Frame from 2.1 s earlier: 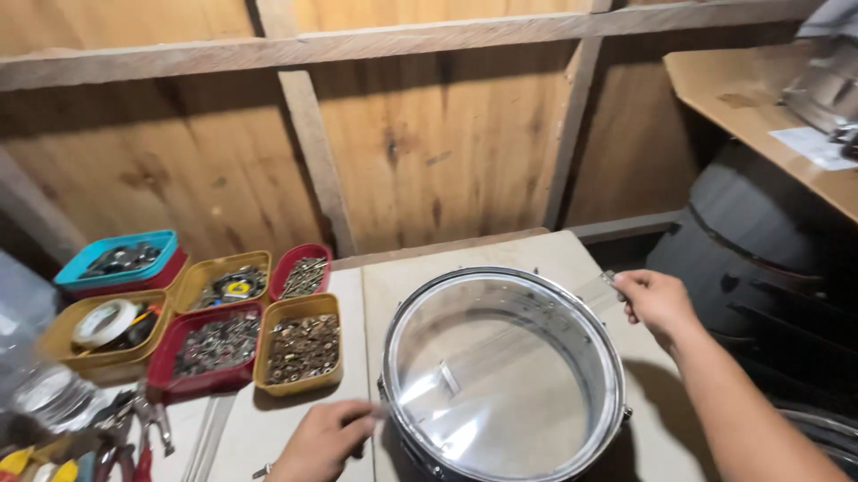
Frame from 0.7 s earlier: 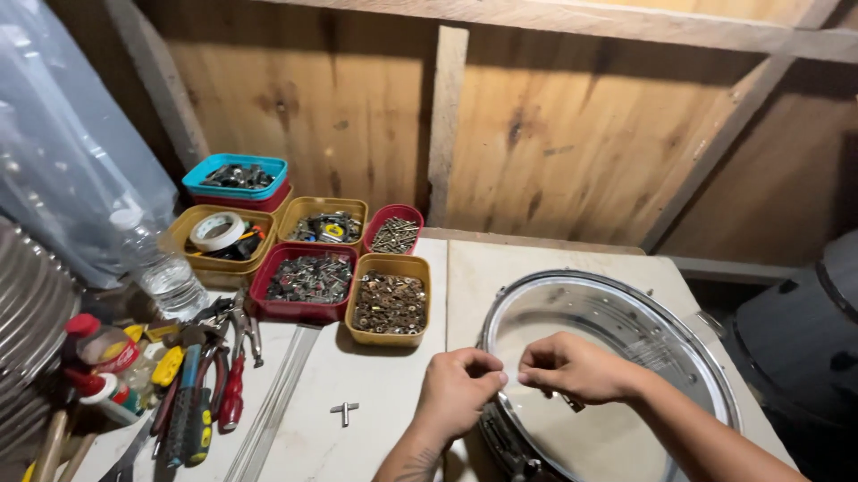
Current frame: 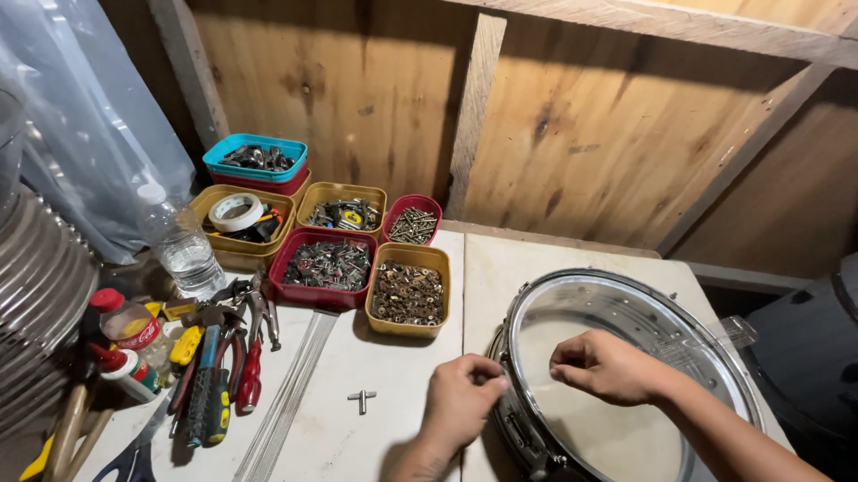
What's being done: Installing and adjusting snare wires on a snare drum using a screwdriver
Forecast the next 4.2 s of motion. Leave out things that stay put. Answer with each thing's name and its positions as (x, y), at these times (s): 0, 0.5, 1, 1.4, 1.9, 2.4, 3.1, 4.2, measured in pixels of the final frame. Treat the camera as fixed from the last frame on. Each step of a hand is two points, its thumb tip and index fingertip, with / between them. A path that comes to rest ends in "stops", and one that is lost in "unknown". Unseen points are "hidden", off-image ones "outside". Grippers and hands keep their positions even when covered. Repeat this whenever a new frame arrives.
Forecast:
metal snare wires: (673, 353) (693, 352) (713, 345) (711, 349) (715, 351) (712, 354) (711, 357) (684, 358)
left hand: (507, 382)/(503, 372) (466, 422)/(466, 420) (464, 437)/(466, 435) (478, 432)/(479, 426) (484, 426)/(485, 421) (509, 395)/(506, 409) (512, 387)/(500, 414) (502, 408)/(502, 406)
right hand: (552, 374)/(563, 384) (565, 381)/(567, 391) (561, 386)/(566, 396) (563, 388)/(576, 398) (557, 389)/(576, 400) (553, 391)/(568, 399) (554, 388)/(569, 400) (536, 396)/(536, 397)

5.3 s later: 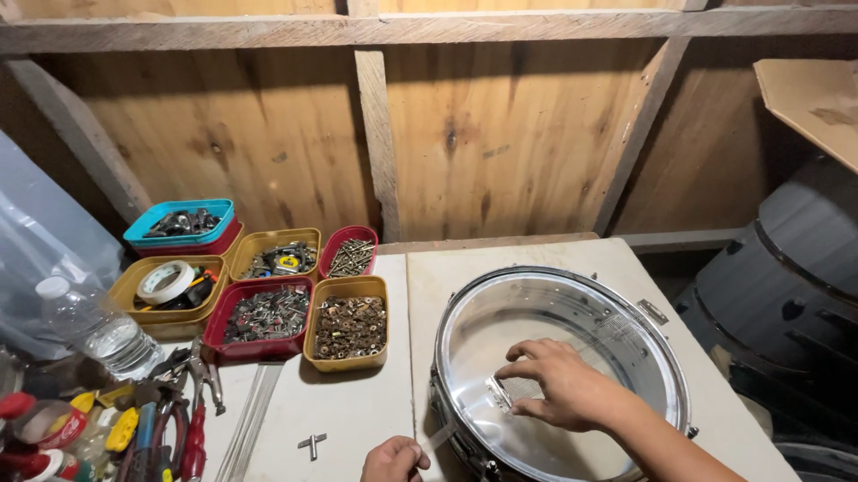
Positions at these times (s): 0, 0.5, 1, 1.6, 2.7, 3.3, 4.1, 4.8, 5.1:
metal snare wires: (579, 348) (572, 352) (570, 353) (571, 352) (564, 357) stops
left hand: (416, 450)/(423, 455) (410, 459)/(410, 459) (401, 474)/(406, 456) (455, 440)/(451, 421) (443, 446)/(440, 436) (446, 442)/(448, 425) (443, 451)/(443, 434) (438, 455)/(441, 433) (435, 456)/(441, 434)
right hand: (512, 413)/(499, 379) (496, 415)/(481, 382) (495, 417)/(475, 386) (495, 416)/(475, 385) (489, 422)/(469, 394) stops

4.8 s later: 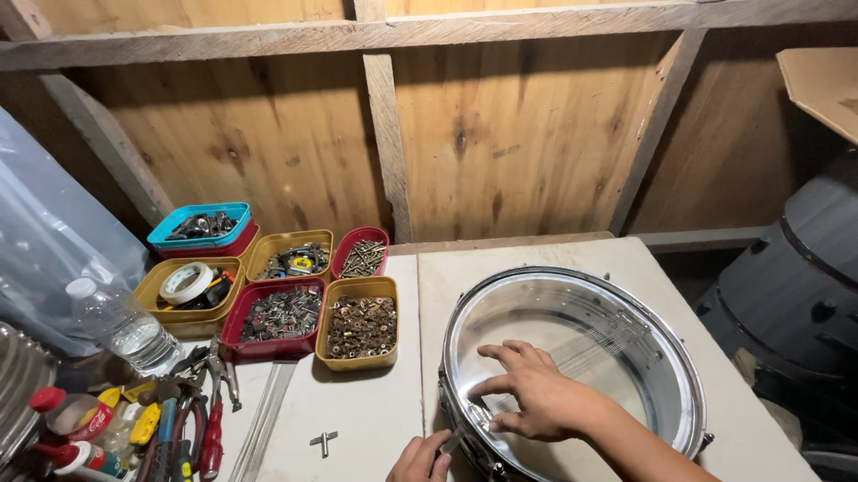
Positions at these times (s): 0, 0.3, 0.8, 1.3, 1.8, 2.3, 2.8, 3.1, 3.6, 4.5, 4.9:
left hand: (446, 455)/(449, 432) (442, 455)/(448, 434) (436, 459)/(442, 438) (433, 466)/(440, 443) (433, 474)/(438, 457) (445, 459)/(445, 450) (454, 430)/(453, 426) (456, 429)/(454, 426) (444, 436)/(450, 428) (450, 436)/(456, 444) outside/(457, 477)

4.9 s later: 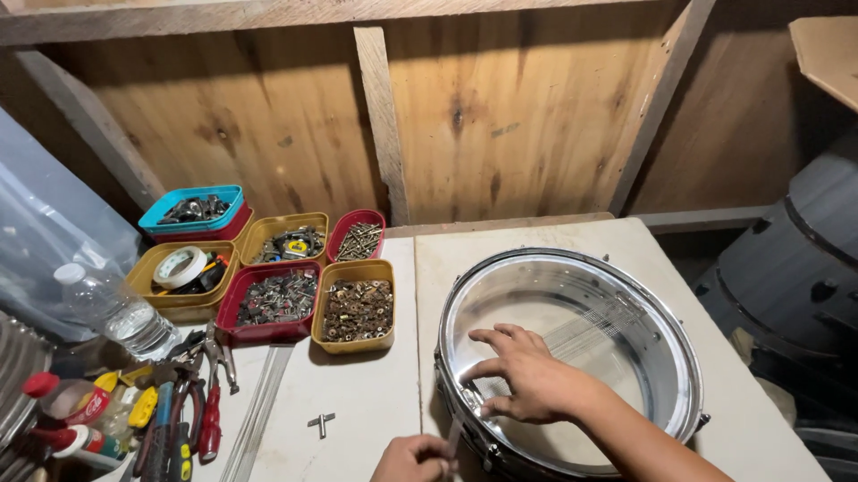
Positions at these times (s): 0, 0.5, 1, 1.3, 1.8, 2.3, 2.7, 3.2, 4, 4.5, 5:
clear plastic snare strap: (453, 436) (449, 424) (442, 414) (440, 411) (438, 410) (440, 408) (441, 407) (454, 431) (446, 437) (445, 438) (448, 417)
left hand: (440, 467)/(454, 458) (439, 427)/(442, 420) (446, 418)/(452, 414) (443, 420)/(449, 413) (440, 420)/(449, 410) (444, 418)/(450, 413) (445, 408)/(449, 408) (456, 425)/(448, 416) (431, 465)/(433, 448) (440, 468)/(434, 451) (448, 431)/(447, 414)

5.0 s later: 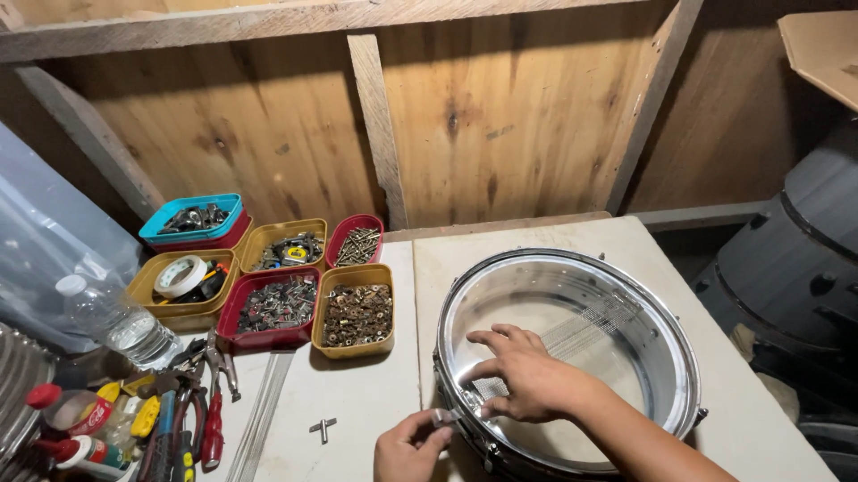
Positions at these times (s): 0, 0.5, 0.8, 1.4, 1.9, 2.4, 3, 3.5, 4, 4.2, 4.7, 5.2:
clear plastic snare strap: (446, 416) (445, 411) (445, 410) (450, 419) (448, 423) (449, 424) (450, 434) (449, 433) (454, 437) (456, 439) hidden hidden
left hand: (447, 430)/(445, 413) (451, 422)/(446, 406) (452, 420)/(450, 405) (458, 425)/(456, 411) (455, 449)/(444, 408) (452, 441)/(456, 427) (432, 450)/(436, 447) (432, 453)/(433, 449) (423, 456)/(432, 450) (433, 451)/(430, 420) (459, 438)/(457, 414) (451, 442)/(450, 443)

